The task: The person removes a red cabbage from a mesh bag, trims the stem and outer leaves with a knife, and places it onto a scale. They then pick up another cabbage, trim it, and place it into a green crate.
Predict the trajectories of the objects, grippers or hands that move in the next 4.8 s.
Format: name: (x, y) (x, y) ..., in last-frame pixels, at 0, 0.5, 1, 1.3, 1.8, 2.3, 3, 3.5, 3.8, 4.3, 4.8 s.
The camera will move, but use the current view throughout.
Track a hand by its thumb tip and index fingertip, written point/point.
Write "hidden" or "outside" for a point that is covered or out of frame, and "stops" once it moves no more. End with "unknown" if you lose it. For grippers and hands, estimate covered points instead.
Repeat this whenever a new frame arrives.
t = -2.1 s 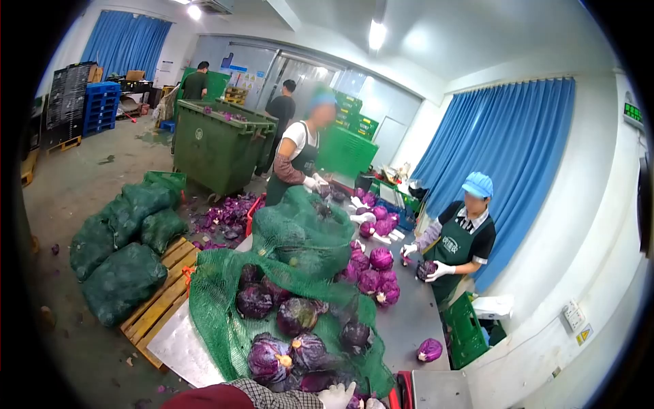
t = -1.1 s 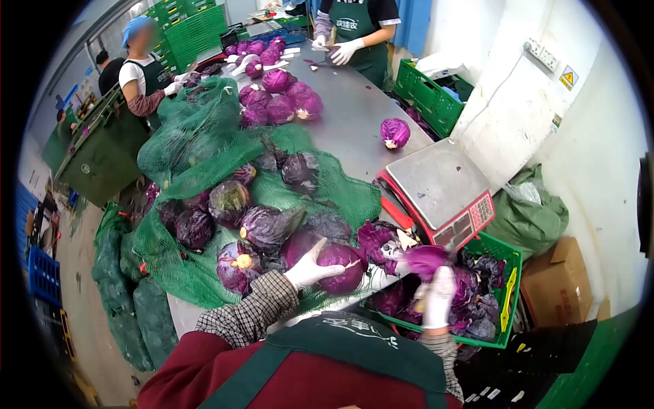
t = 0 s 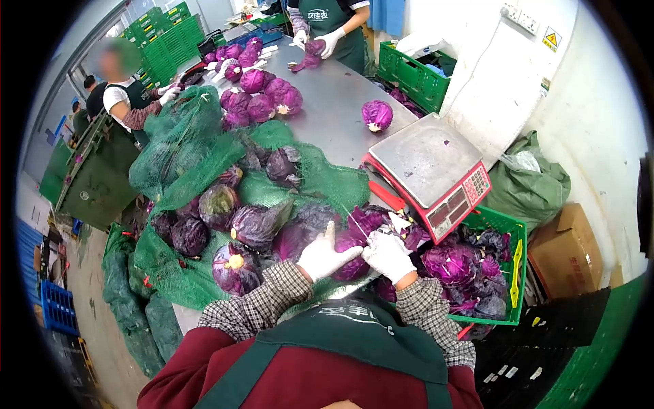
red cabbage: (345, 257) (341, 252) (340, 249) (339, 245) (334, 259) (330, 250) (329, 246) (335, 246) (338, 248) (313, 261) (303, 268)
curved knife: (364, 233) (428, 256) (360, 261) (415, 253) (354, 232) (381, 236) (349, 238) (353, 235) (357, 240) (386, 232) (344, 251)
left hand: (359, 252)/(325, 222) (342, 239)/(315, 228) (343, 234)/(322, 234) (339, 227)/(330, 234) (333, 259)/(319, 228) (326, 238)/(305, 214) (344, 272)/(317, 214) (351, 268)/(328, 215) (352, 267)/(333, 217) (333, 287)/(312, 232) (315, 279)/(273, 253)
right hand: (365, 247)/(371, 246) (431, 260)/(436, 256) (349, 267)/(355, 259) (412, 259)/(419, 250) (347, 252)/(353, 239) (373, 251)/(376, 246) (342, 260)/(353, 243) (352, 255)/(358, 239) (350, 255)/(354, 238) (390, 239)/(388, 231) (340, 262)/(342, 258)

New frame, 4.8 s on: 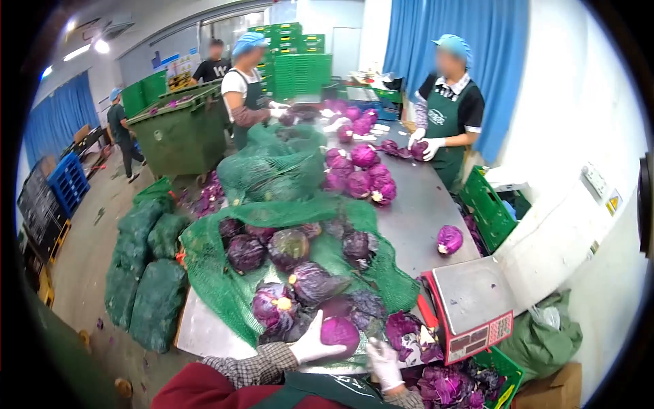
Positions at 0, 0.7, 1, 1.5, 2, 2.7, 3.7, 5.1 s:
red cabbage: (338, 337) (379, 324) (383, 321) (376, 338) (488, 288) (486, 298) (483, 283) (376, 341)
curved knife: (374, 339) (433, 334) (427, 336) (407, 342) (423, 387) (428, 383) hidden (389, 339)
left hand: (343, 350)/(317, 312) (361, 321)/(377, 299) (374, 338)/(380, 293) (374, 356)/(370, 316) (487, 303)/(478, 264) (462, 306)/(482, 255) (479, 300)/(482, 261) (382, 355)/(375, 316)
right hand: (368, 346)/(369, 344) (402, 344)/(415, 326) (412, 343)/(410, 334) (401, 355)/(396, 348) (414, 398)/(412, 388) (416, 393)/(411, 386) (411, 373)/(413, 366) (386, 348)/(396, 333)

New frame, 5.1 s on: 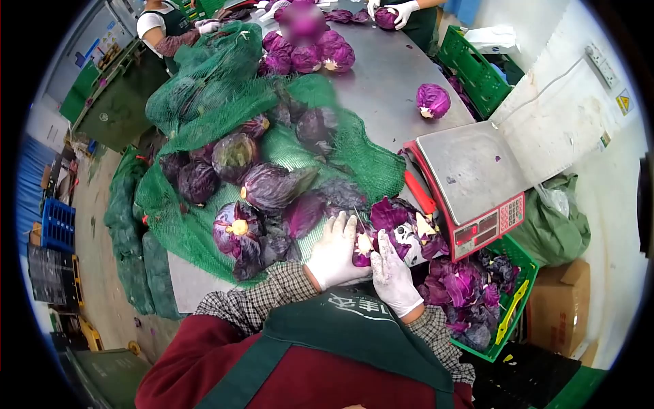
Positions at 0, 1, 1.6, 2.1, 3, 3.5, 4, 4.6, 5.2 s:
red cabbage: (358, 248) (316, 257) (353, 249) (356, 250) (358, 243) (347, 234) (352, 242) (346, 248) (337, 270)
curved knife: (375, 242) (409, 260) (359, 242) (361, 236) (385, 248) (411, 234) (391, 224) (386, 236) (363, 242)
purple cabbage leaf: hidden (421, 248) (451, 288) (451, 288) hidden hidden hidden hidden hidden
left hand: (370, 265)/(350, 215) (317, 248)/(314, 232) (366, 232)/(355, 223) (378, 235)/(359, 226) (347, 221)/(354, 219) (338, 221)/(344, 202) (351, 266)/(342, 190) (346, 271)/(340, 192) (321, 248)/(365, 225)
right hand: (373, 256)/(383, 231) (442, 268)/(430, 261) (361, 264)/(363, 244) (366, 257)/(370, 251) (377, 266)/(387, 250) (411, 258)/(412, 251) (376, 258)/(388, 228) (382, 261)/(380, 238) (363, 273)/(369, 252)

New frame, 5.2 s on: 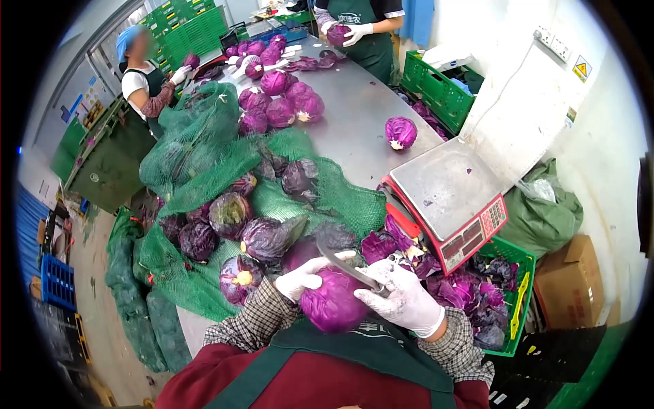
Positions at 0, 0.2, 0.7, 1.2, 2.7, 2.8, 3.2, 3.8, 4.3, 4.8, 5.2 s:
red cabbage: (335, 299) (335, 299) (342, 299) (349, 281) hidden (333, 88) stops
curved knife: (353, 271) (354, 272) (379, 241) (390, 211) hidden hidden hidden (324, 287) (335, 294) (328, 282) (304, 255)
left hand: (319, 282)/(355, 258) (324, 286)/(354, 256) (332, 301)/(365, 247) (340, 278)/(362, 224) unknown
right hand: (358, 297)/(360, 279) (361, 298)/(363, 278) (390, 258)/(387, 246) (376, 239)/(371, 221) unknown

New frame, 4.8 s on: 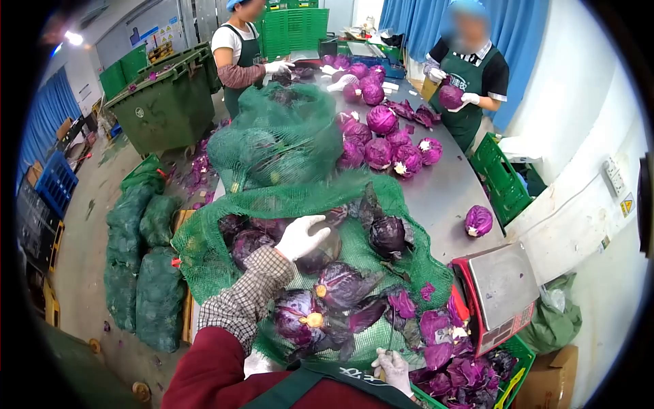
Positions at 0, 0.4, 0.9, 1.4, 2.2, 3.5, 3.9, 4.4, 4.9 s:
red cabbage: (318, 246) (312, 245) (326, 241) (382, 267) (357, 242) (411, 345) (413, 336) (416, 333) (419, 336)
curved knife: (390, 343) (389, 317) (390, 311) (464, 301) (489, 381) (447, 351) (421, 368) (420, 355) (433, 343)
greenish-purple outer cabbage leaf: hidden hidden (335, 219) (432, 243) (459, 339) stops
left hand: (326, 231)/(319, 212) (303, 245)/(299, 212) (328, 207)/(325, 208) (435, 224)/(430, 225) (359, 267)/(358, 210) (396, 354)/(427, 318) (411, 365)/(425, 312) (419, 359)/(429, 309) (426, 357)/(429, 310)
right hand: (381, 356)/(378, 353) (378, 329)/(377, 321) (381, 320)/(380, 313) (443, 321)/(440, 311) (498, 373)/(498, 369) (425, 363)/(430, 351) (417, 374)/(424, 363) (412, 370)/(414, 367) (424, 358)/(424, 356)

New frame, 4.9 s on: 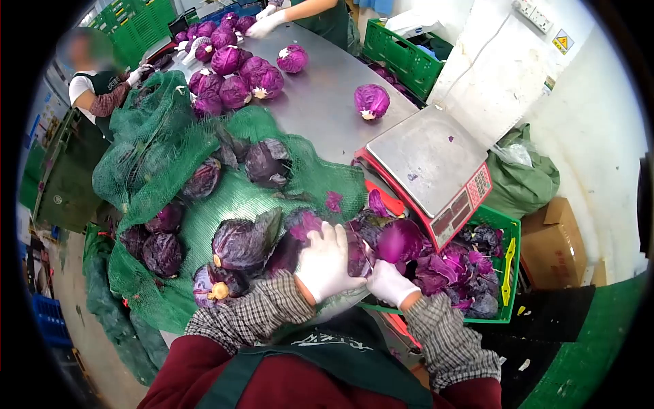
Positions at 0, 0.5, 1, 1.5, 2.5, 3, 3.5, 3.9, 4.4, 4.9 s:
red cabbage: (342, 258) (313, 274) (318, 288) (330, 286) (337, 287) (340, 284) (329, 292) (317, 285) (334, 292) (337, 294)
curved knife: (367, 259) (350, 262) (358, 268) (351, 274) (362, 270) (357, 265) (381, 236) (430, 264) (365, 265) (350, 271)
purple cabbage leaf: hidden hidden hidden hidden hidden hidden (359, 262) (391, 283) (429, 291) (429, 291)
left hand: (359, 281)/(333, 225) (326, 307)/(282, 253) (334, 317)/(303, 255) (346, 309)/(324, 257) (347, 310)/(325, 256) (355, 304)/(327, 252) (327, 322)/(303, 269) (315, 320)/(285, 266) (330, 324)/(311, 268) (331, 325)/(316, 271)
right hand: (364, 281)/(366, 277) (338, 291)/(342, 272) (352, 295)/(358, 273) (346, 302)/(359, 271) (365, 295)/(370, 268) (359, 282)/(363, 263) (386, 262)/(384, 252) (428, 293)/(430, 282) (364, 285)/(358, 271) (361, 296)/(357, 286)

